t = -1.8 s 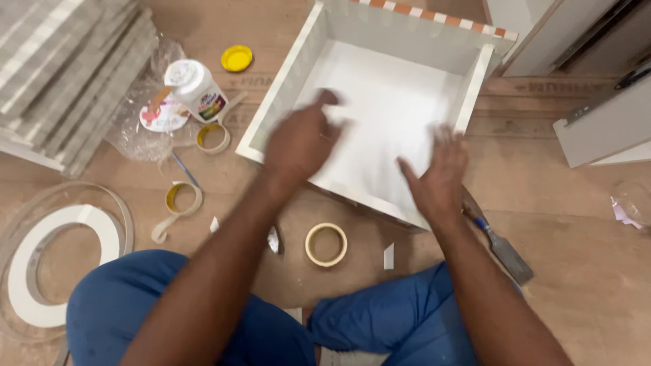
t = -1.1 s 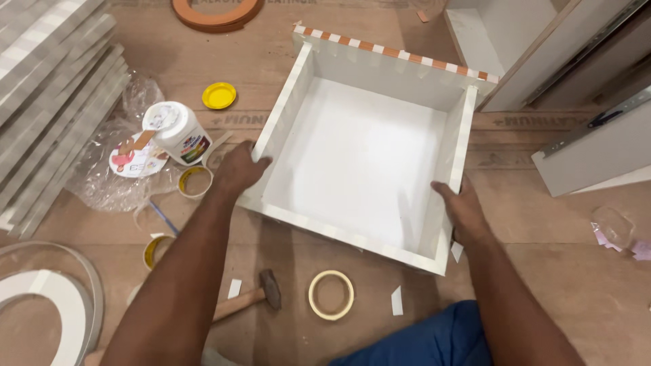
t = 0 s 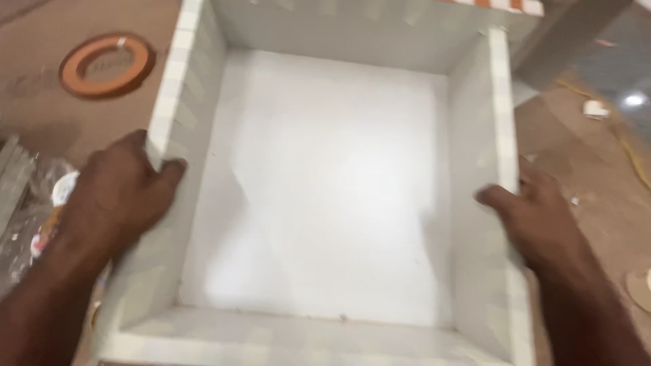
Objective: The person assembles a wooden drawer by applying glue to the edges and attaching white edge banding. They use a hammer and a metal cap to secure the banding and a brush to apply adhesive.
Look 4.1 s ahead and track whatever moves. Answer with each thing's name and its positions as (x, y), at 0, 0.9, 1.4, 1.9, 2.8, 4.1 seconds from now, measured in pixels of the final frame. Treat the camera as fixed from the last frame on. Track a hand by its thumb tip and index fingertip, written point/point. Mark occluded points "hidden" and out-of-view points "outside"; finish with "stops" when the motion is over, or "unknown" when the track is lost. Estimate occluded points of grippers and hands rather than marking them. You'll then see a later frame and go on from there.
white drawer with taped white edges: (328, 178) outside outside (636, 353) stops
white drawer with bare plywood edges: (477, 161) (477, 161) (477, 161) (477, 161) (588, 105) (314, 125)
left hand: (186, 174)/(169, 166) outside outside outside (531, 26)/(510, 20) (224, 140)/(212, 132)
right hand: (487, 198)/(491, 179) outside outside unknown

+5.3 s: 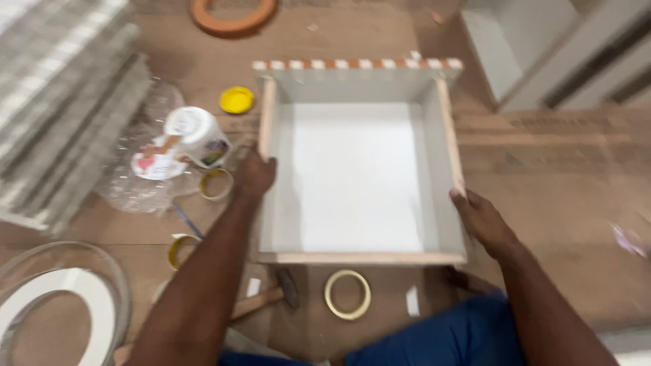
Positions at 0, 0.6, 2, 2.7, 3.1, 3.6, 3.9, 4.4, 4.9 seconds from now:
long white edge banding strip on a roll: (86, 245) (86, 245) (125, 264) (264, 198) (274, 191) (275, 183) (271, 185) (273, 190) (275, 208)
left hand: (275, 157)/(255, 145) (355, 273)/(346, 255) (124, 291)/(124, 280) (202, 347)/(219, 342) (258, 298)/(271, 304) (255, 279)/(268, 297) (249, 273)/(265, 292) (251, 271)/(267, 271) (256, 269)/(271, 274)
right hand: (455, 198)/(453, 199) (471, 293)/(479, 284) (291, 256)/(294, 249) (254, 116)/(256, 115) (264, 122)/(281, 99) (265, 106)/(282, 85) (265, 105)/(277, 82) stops

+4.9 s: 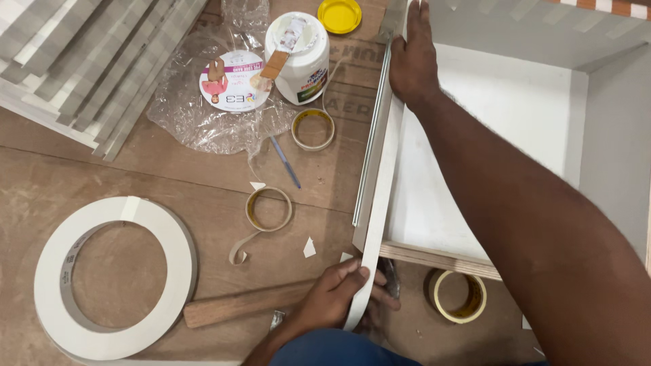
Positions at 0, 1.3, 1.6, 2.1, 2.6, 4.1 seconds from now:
long white edge banding strip on a roll: (384, 188) (348, 291) (357, 327) outside (330, 324) (309, 332)
left hand: (363, 270)/(379, 279) (336, 305)/(338, 315) (331, 325)/(323, 319) outside outside outside/(359, 329)
right hand: (400, 39)/outside (351, 312)/(347, 286) (368, 350)/(371, 312) outside/(366, 349) (370, 332)/(380, 317) (372, 338)/(397, 305)

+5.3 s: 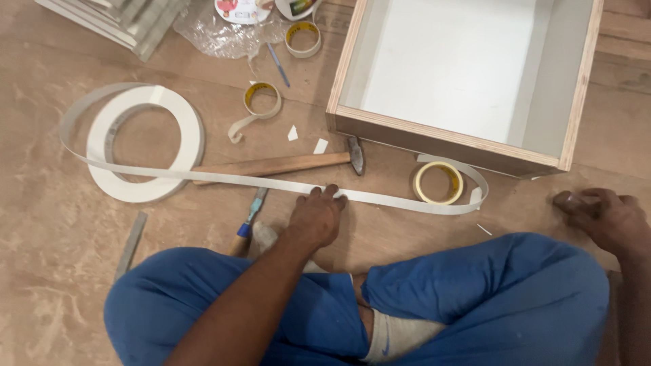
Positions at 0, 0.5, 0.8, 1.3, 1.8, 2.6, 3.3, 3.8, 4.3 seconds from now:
long white edge banding strip on a roll: (295, 187) (299, 193) (284, 194) (282, 194) (283, 196) (279, 198) stops
wide chisel with dark wooden handle: (600, 216) (616, 186) (393, 174) (330, 175) (377, 168) (346, 173) (344, 184) (338, 185) (335, 191)
left hand: (332, 216)/(341, 200) (334, 217)/(343, 202) (328, 221)/(346, 199) (325, 220)/(345, 200) (323, 221)/(346, 198) (321, 225)/(344, 197) (344, 217)/(344, 194) (352, 201)/(347, 182) (352, 202)/(351, 175)
right hand: (564, 214)/(583, 203) (526, 168)/(533, 162) (386, 158)/(395, 161) (311, 184)/(320, 178) (360, 141)/(366, 136) (331, 171)/(340, 155) (325, 188)/(335, 182) (318, 195)/(330, 188) (316, 201)/(328, 193)

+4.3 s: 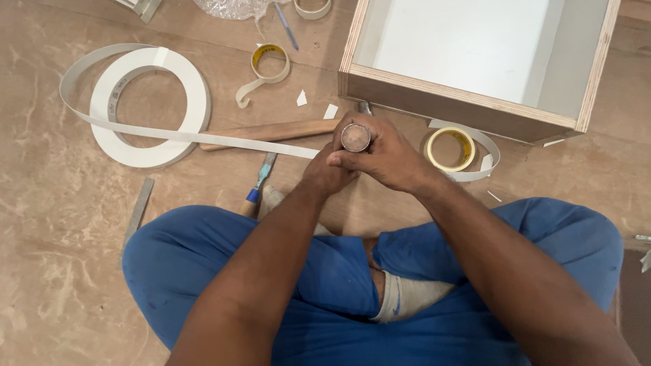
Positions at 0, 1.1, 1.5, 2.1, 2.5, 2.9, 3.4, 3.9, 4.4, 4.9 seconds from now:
long white edge banding strip on a roll: (290, 149) (20, 121) (20, 121) (20, 121) (20, 121) (20, 121) (143, 164) (360, 100) (421, 102) (416, 153)
short piece of white edge banding: hidden hidden hidden (473, 184) (473, 184) (473, 184) (459, 185) (471, 51) (478, 58) (443, 148)
wide chisel with dark wooden handle: (355, 142) (365, 139) (368, 140) (365, 141) (365, 124) (361, 134) (377, 130) stops
hammer with wooden handle: (287, 131) (226, 87) (262, 126) (224, 133) (136, 167) (96, 309) hidden hidden hidden hidden
left hand: (360, 168)/(359, 142) (278, 108)/(274, 91) (286, 145)/(269, 121) (275, 143)/(256, 115) (179, 165)/(165, 141) (160, 265)/(154, 246) (186, 168)/(180, 159) (358, 107)/(371, 102) (382, 137)/(375, 146) (379, 160)/(367, 169)
right hand: (329, 160)/(341, 153) (338, 150)/(351, 149) (337, 149)/(352, 150) (338, 148)/(348, 149) (337, 123)/(349, 119) (310, 125)/(314, 104) (365, 228)/(367, 218) (515, 29)/(484, 32) (501, 24)/(492, 3) (471, 132)/(486, 124)

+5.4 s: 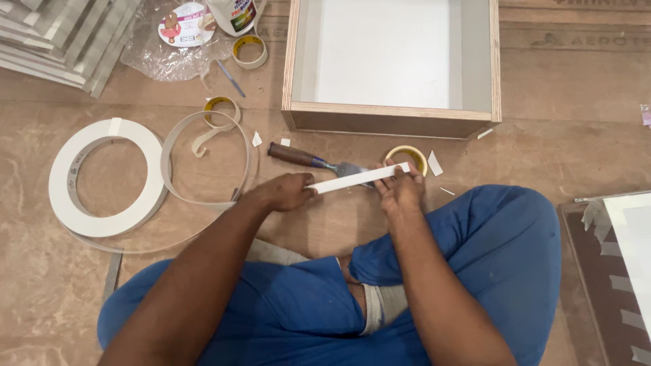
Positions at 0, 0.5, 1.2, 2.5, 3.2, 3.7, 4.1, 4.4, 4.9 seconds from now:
long white edge banding strip on a roll: (341, 183) (333, 182) (325, 179) (315, 181) (313, 183) (275, 192) (267, 191) (268, 191) (249, 195)
short piece of white edge banding: (361, 178) (374, 171) (356, 173) (364, 177) (361, 177) (338, 183) stops
cream masking tape roll: (405, 163) (486, 162) (481, 169) stops
left hand: (316, 192)/(311, 187) (296, 194)/(295, 185) (285, 189)/(283, 184) (287, 191)/(284, 182) (285, 195)/(283, 188) (254, 200)/(250, 204) (242, 199)/(241, 202) (252, 198)/(248, 197) (255, 201)/(246, 187)
right hand: (401, 168)/(409, 163) (449, 150)/(457, 144) (437, 153)/(442, 149) (322, 225)/(329, 183) (322, 225)/(327, 183) (322, 229)/(328, 186) (322, 231)/(328, 187) (321, 231)/(328, 187) (287, 227)/(289, 194)

